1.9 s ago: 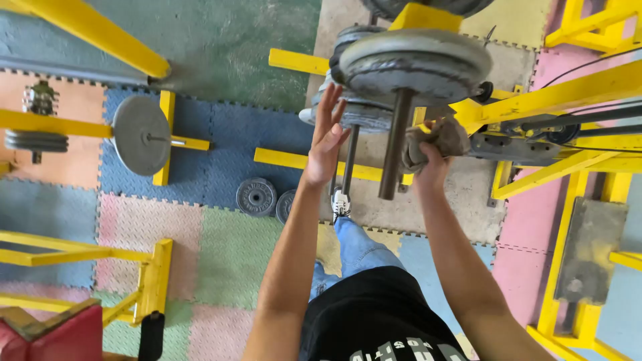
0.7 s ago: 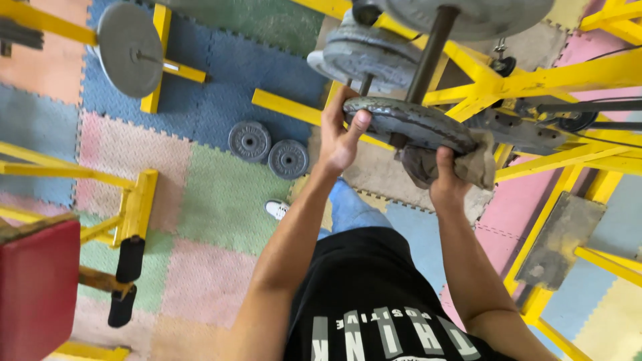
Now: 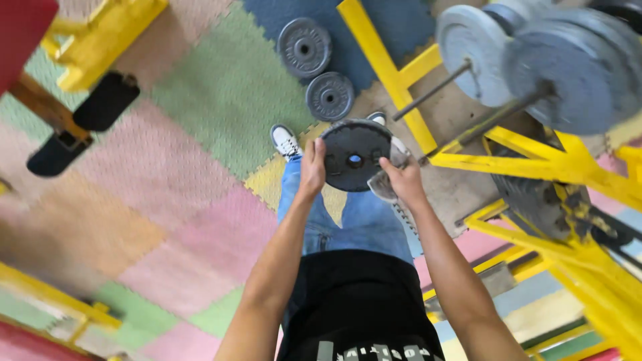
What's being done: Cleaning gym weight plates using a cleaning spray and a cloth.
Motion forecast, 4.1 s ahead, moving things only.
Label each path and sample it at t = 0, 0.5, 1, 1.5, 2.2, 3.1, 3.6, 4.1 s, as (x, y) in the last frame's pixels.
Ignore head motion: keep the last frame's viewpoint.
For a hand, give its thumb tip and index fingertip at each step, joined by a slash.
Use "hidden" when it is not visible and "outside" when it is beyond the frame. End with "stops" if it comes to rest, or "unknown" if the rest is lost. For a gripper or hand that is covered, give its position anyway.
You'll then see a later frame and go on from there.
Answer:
small dark gray weight plate: (355, 156) (278, 105) (275, 97) stops
gray and green cloth: (389, 175) (303, 103) (296, 95) (294, 91) (321, 99) (524, 140) outside outside
left hand: (318, 140)/(323, 149) (254, 105)/(253, 107) (254, 97)/(253, 102) (242, 103)/(245, 109) (263, 90)/(264, 94) (424, 78)/(420, 53) outside outside
right hand: (382, 160)/(387, 150) (298, 102)/(298, 97) (292, 95)/(293, 93) (290, 91)/(292, 87) (315, 99)/(314, 90) (506, 145)/(533, 116) outside outside

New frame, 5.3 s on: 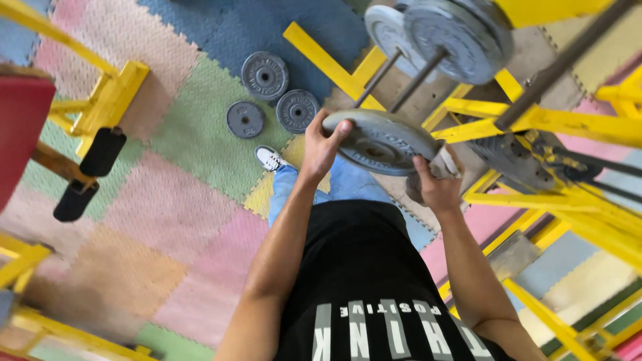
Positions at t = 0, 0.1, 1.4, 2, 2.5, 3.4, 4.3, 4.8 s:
light gray Sports Authority weight plate: (381, 142) (348, 142) (255, 127) (257, 124) (252, 123) stops
gray and green cloth: (437, 168) (406, 156) (274, 116) (276, 113) (272, 113) (370, 108) (533, 110) (542, 87)
left hand: (350, 123)/(342, 124) (314, 126)/(315, 130) (245, 135)/(237, 133) (252, 131)/(238, 133) (257, 131)/(238, 130) (319, 104)/(307, 71) (494, 76)/(487, 46) (469, 116)/(465, 91)
right hand: (416, 158)/(424, 150) (384, 149)/(391, 142) (267, 115)/(267, 114) (270, 114)/(272, 115) (266, 114)/(269, 110) (360, 119)/(370, 96) (526, 112)/(531, 98) (513, 97)/(553, 73)

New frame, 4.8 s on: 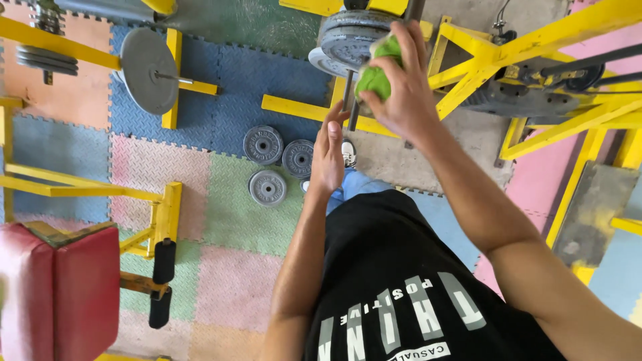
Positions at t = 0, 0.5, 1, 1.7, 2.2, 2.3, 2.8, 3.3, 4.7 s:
gray and green cloth: (377, 74) (414, 84) (408, 36) (409, 27) (413, 28) (410, 32) (435, 35) outside outside
left hand: (332, 123)/(339, 102) (343, 121)/(342, 100) (424, 40)/(400, 18) (432, 37)/(386, 14) (441, 43)/(386, 4) (440, 47)/(385, 11) (444, 37)/(392, 6) (440, 0)/outside (411, 42)/(378, 39)
right hand: (365, 90)/(375, 63) (439, 59)/(413, 56) (404, 51)/(387, 56) (411, 0)/(402, 11) (402, 42)/(389, 35) (395, 43)/(383, 46) (422, 26)/(413, 7) outside (417, 13)/(406, 3)

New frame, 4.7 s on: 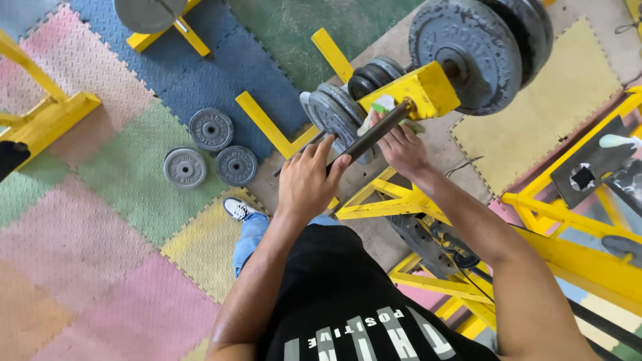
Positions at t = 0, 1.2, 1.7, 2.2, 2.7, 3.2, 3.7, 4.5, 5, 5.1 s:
gray and green cloth: (386, 112) (349, 87) (388, 131) (394, 127) (380, 134) (328, 169) (335, 157) (238, 164) (179, 142) (184, 141)
left hand: (347, 158)/(330, 135) (345, 155)/(332, 140) (345, 154)/(334, 140) (342, 154)/(334, 142) (338, 152)/(323, 122) (275, 163)/(279, 124) (262, 176)/(274, 135) (167, 173)/(185, 166) (103, 166)/(112, 160) (106, 165)/(114, 160)
right hand: (381, 136)/(378, 122) (359, 94)/(365, 88) (384, 148)/(375, 133) (390, 124)/(402, 121) (417, 133)/(400, 117) (332, 163)/(331, 150) (350, 142)/(354, 131) (231, 165)/(236, 150) (176, 144)/(181, 129) (180, 143)/(186, 130)

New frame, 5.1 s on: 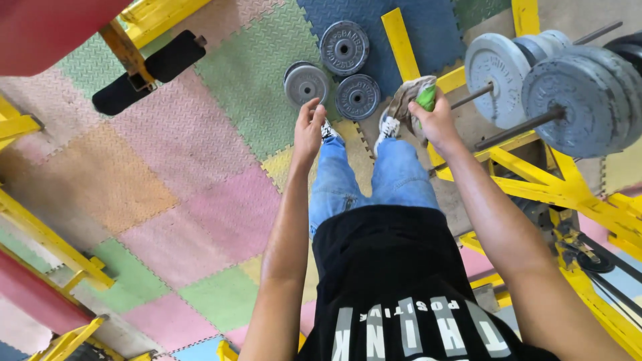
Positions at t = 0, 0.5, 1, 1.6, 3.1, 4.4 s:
gray Champs Barbell weight plate: (344, 48) (344, 48) (344, 48) (348, 61) (339, 87) outside
gray and green cloth: (413, 102) (385, 65) (369, 63) (365, 65) (386, 87) outside
left hand: (322, 108)/(319, 100) (317, 85)/(315, 84) (330, 65)/(315, 65) (337, 61)/(322, 61) (293, 106)/(270, 79) outside
right hand: (410, 104)/(417, 88) (384, 63)/(387, 57) (364, 57)/(368, 56) (366, 60)/(373, 54) (390, 71)/(402, 63) outside

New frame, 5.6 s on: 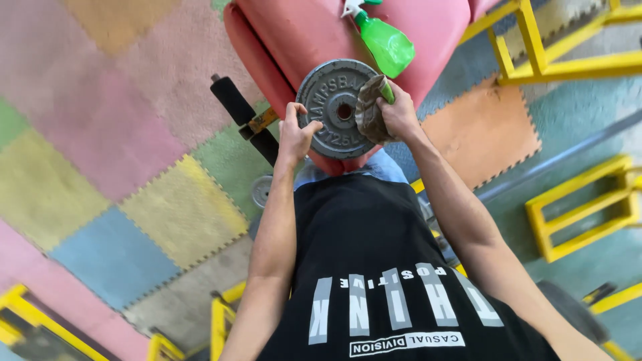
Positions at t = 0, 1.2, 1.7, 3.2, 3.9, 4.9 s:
gray and green cloth: (373, 108) (392, 55) (379, 164) (417, 94) (403, 25) (349, 129)
green spray bottle: (382, 40) (387, 57) (355, 176) (403, 107) (383, 26) (384, 42)
left hand: (319, 124)/(302, 112) (354, 116)/(340, 109) (340, 144)/(336, 136) (377, 73)/(361, 66) (375, 85)/(365, 81) (327, 143)/(312, 135)
right hand: (377, 98)/(376, 78) (389, 73)/(392, 43) (375, 176)/(362, 154) (417, 124)/(402, 90) (378, 18)/(380, 3) (364, 163)/(336, 139)

